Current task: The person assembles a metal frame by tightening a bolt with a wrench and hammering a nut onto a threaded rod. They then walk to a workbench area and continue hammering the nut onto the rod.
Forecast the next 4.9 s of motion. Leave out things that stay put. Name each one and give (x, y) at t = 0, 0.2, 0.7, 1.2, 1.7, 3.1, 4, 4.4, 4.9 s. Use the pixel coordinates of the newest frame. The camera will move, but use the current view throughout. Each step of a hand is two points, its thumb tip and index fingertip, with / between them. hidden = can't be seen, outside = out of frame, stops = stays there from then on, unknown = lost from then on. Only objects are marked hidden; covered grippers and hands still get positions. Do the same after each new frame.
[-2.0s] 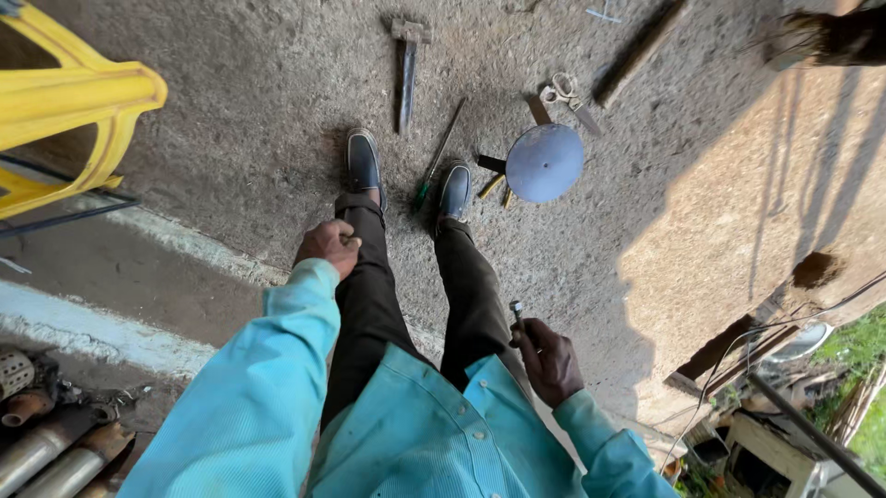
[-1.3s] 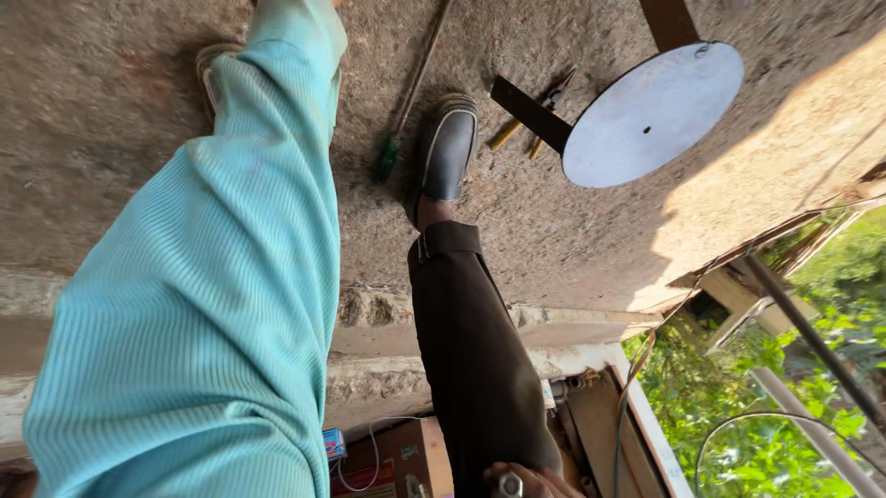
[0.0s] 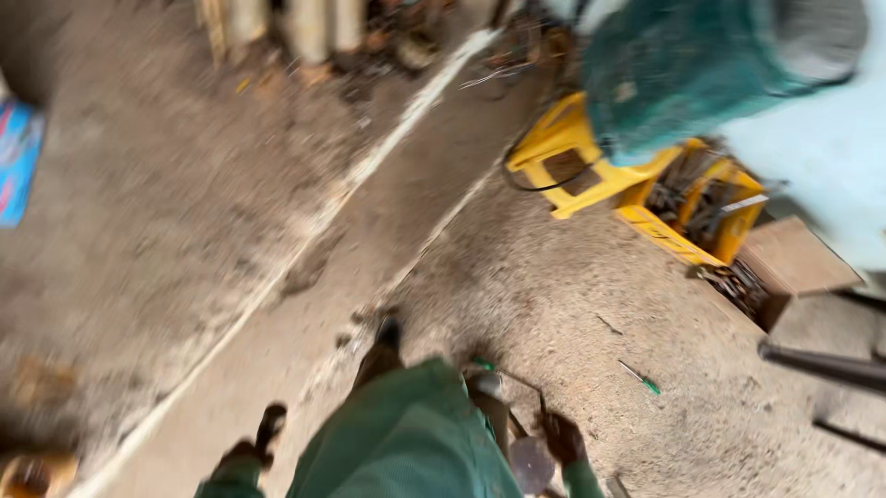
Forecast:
small sledge hammer: (270, 426) (253, 432) (252, 434) (164, 473) outside (126, 86) (186, 11) (201, 18) (203, 16)
short threaded metal rod: (543, 404) (509, 350) (476, 270) (414, 280) (359, 255) (228, 88) (282, 81) stops
steel hex nut: (519, 386) (503, 338) (466, 266) (405, 278) (349, 252) (224, 83) hidden hidden hidden
left hand: (292, 424)/(272, 432) (275, 445)/(256, 454) (298, 435)/(285, 454) (229, 464)/(220, 492) (80, 353)/(93, 375) (142, 141)/(137, 138) (225, 45)/(221, 51) (237, 52)/(232, 48) (239, 49)/(235, 50)
right hand: (532, 404)/(528, 405) (506, 353)/(503, 350) (478, 279)/(484, 279) (404, 278)/(412, 281) (355, 253)/(366, 264) (228, 89)/(234, 101) (282, 82)/(287, 92) stops

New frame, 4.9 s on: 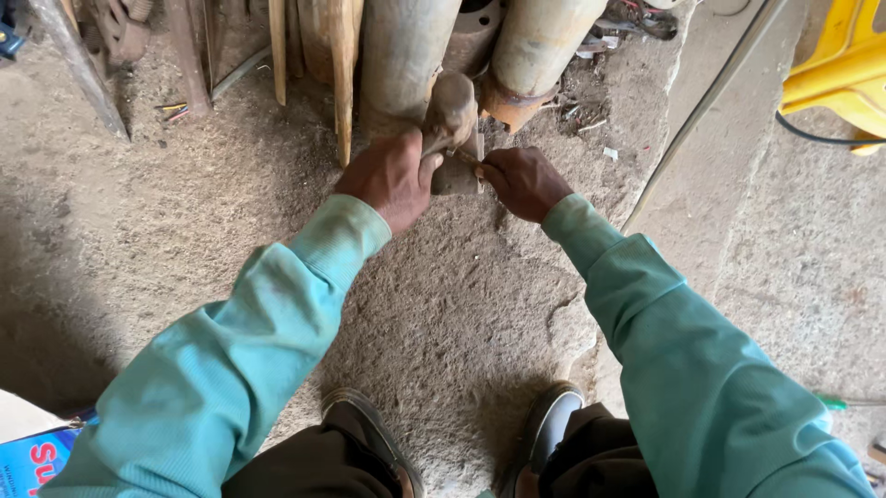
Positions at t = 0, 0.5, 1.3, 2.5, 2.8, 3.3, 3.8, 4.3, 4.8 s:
small sledge hammer: (443, 122) (434, 122) (472, 105) (459, 113) (442, 125) (453, 128) (431, 125) (412, 236) (365, 370)
short threaded metal rod: (469, 160) (480, 157) (480, 161) (479, 166) (474, 168) (479, 170) (476, 156) (488, 156) (472, 171)
left hand: (442, 145)/(423, 149) (432, 153)/(411, 152) (460, 143)/(437, 138) (458, 142)/(442, 140) (438, 156)/(414, 162) (449, 161)/(427, 168) (427, 164)/(407, 167) (401, 248)/(386, 244) (450, 205)/(443, 129)
right hand: (479, 162)/(483, 177) (484, 170)/(489, 179) (489, 167)/(499, 174) (484, 172)/(497, 178) (487, 170)/(500, 177) (486, 174)/(501, 179) (485, 165)/(499, 174) (496, 166)/(500, 166) (481, 194)/(467, 185)

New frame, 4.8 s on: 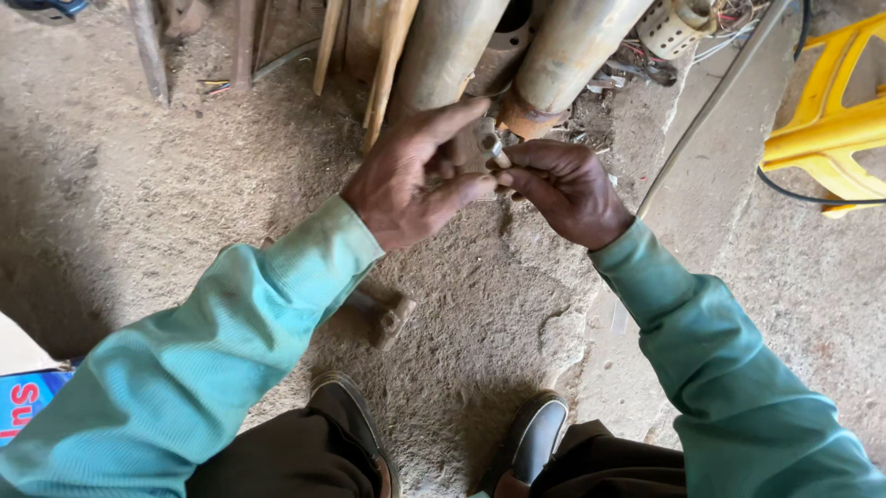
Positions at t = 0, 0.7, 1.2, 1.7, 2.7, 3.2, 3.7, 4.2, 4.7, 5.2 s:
short threaded metal rod: (500, 156) (533, 189) (527, 189) (523, 184) (531, 185) (525, 174) (560, 170) (545, 172) (561, 164) (572, 176)
steel hex nut: (491, 142) (531, 190) (526, 189) (518, 187) (528, 187) (521, 173) (507, 169) (513, 169) (519, 170) (536, 205)
left hand: (477, 183)/(478, 118) (555, 231)/(545, 167) (552, 233)/(550, 170) (534, 220)/(552, 173) (558, 223)/(550, 169) (539, 204)/(547, 160) (519, 185)/(525, 155) (508, 154)/(521, 184) (533, 188)/(542, 162) (541, 222)/(549, 207)
right hand: (505, 177)/(493, 169) (519, 205)/(538, 176) (522, 214)/(548, 174) (525, 210)/(517, 196) (503, 200)/(531, 186) (514, 214)/(527, 179) (545, 192)/(564, 143) (563, 179)/(581, 178) (575, 175)/(614, 162) (556, 202)/(560, 168)

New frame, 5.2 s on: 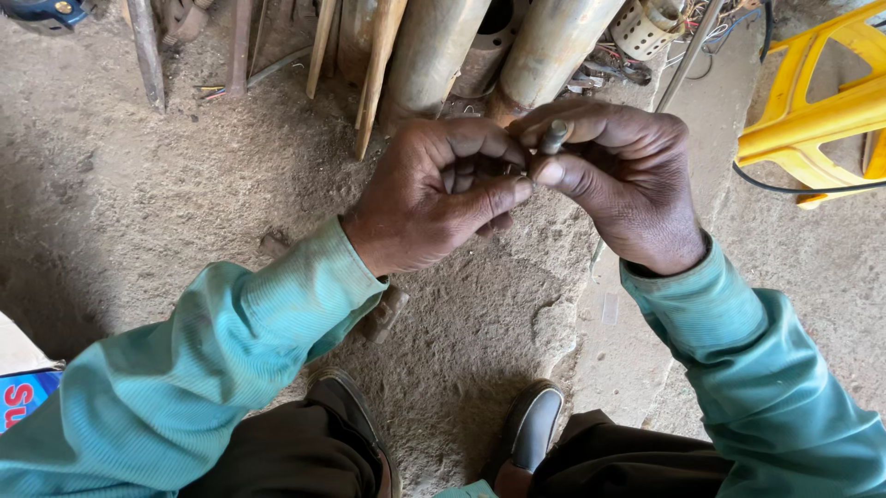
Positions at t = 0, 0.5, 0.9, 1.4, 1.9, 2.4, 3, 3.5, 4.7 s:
short threaded metal rod: (551, 140) (542, 144) (528, 149) (527, 151) (525, 153) (529, 150) (533, 150) (521, 152) (532, 148)
steel hex nut: (521, 173) (513, 142) (510, 138) (508, 139) (506, 141) (505, 143) (501, 139) (495, 158) (498, 141)
left hand: (526, 189)/(533, 175) (518, 167)/(519, 124) (516, 163)/(515, 148) (516, 158)/(516, 147) (501, 152)/(503, 155) (508, 168)/(512, 135) (512, 154)/(507, 140) (502, 137)/(487, 172) (507, 160)/(515, 132)
right hand: (538, 165)/(540, 133) (536, 154)/(558, 137) (544, 151)/(547, 137) (537, 163)/(543, 135) (534, 171)/(541, 142) (524, 175)/(540, 124) (541, 159)/(554, 143) (531, 164)/(546, 145) (531, 160)/(551, 139)

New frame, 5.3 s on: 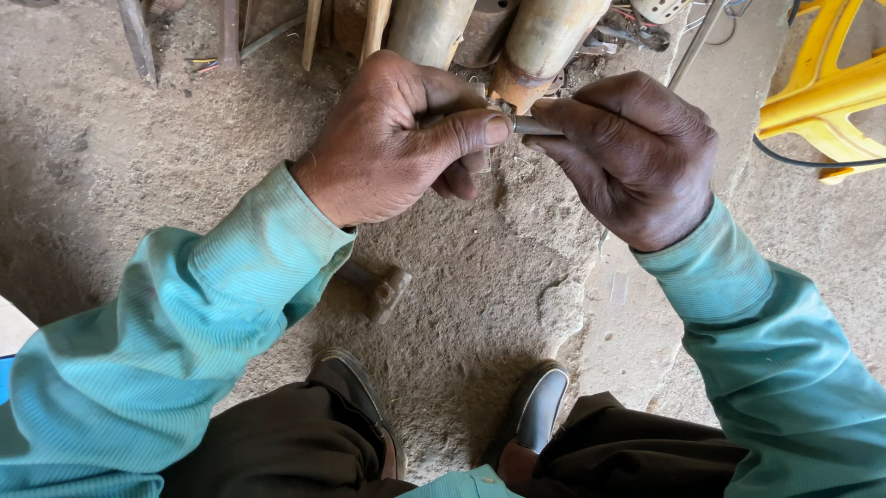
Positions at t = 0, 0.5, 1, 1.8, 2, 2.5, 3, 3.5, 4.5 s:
short threaded metal rod: (534, 126) (525, 135) (526, 136) (543, 120) (531, 206) (495, 186) stops
steel hex nut: (501, 111) (494, 139) (500, 131) (453, 178) (445, 185) (430, 201) hidden hidden hidden
left hand: (503, 130)/(503, 137) (496, 120)/(489, 160) (505, 155)/(505, 132) (468, 107)/(469, 154) (458, 163)/(452, 171) (438, 215)/(430, 221) (454, 419)/(411, 435) (474, 408)/(461, 415) outside
right hand: (528, 147)/(545, 109) (527, 148)/(539, 116) (544, 135)/(559, 143) (543, 131)/(558, 118) (534, 208)/(535, 207) (543, 178)/(539, 156) (525, 178)/(523, 159) (526, 241)/(529, 235) outside

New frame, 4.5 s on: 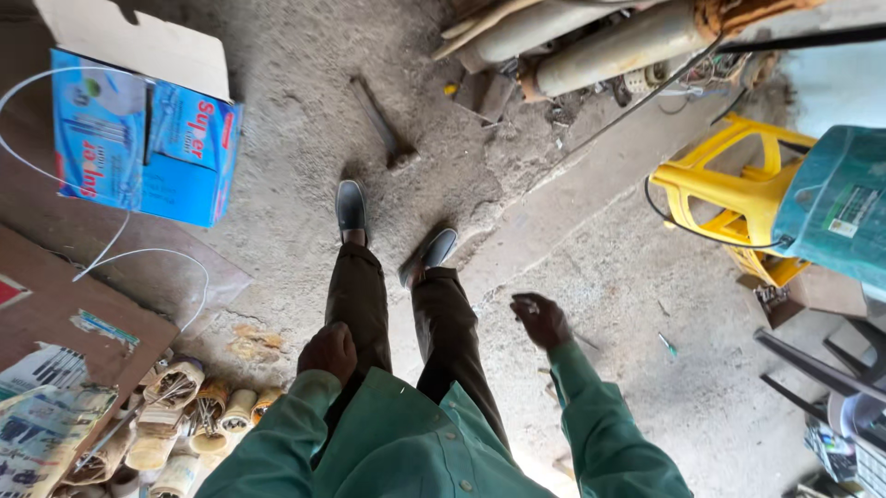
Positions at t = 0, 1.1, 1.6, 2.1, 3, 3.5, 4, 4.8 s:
short threaded metal rod: (491, 125) (491, 125) (480, 143) (463, 173) hidden hidden hidden hidden
left hand: (350, 329)/(348, 330) (435, 262)/(432, 264) (421, 270)/(415, 262) (411, 277)/(414, 277) (156, 350)/(153, 340) (129, 217)/(147, 238) outside unknown
right hand: (511, 304)/(513, 294) (498, 151)/(508, 139) (498, 120)/(516, 112) (468, 172)/(470, 149) (497, 304)/(503, 300) (373, 35)/(409, 55) outside unknown

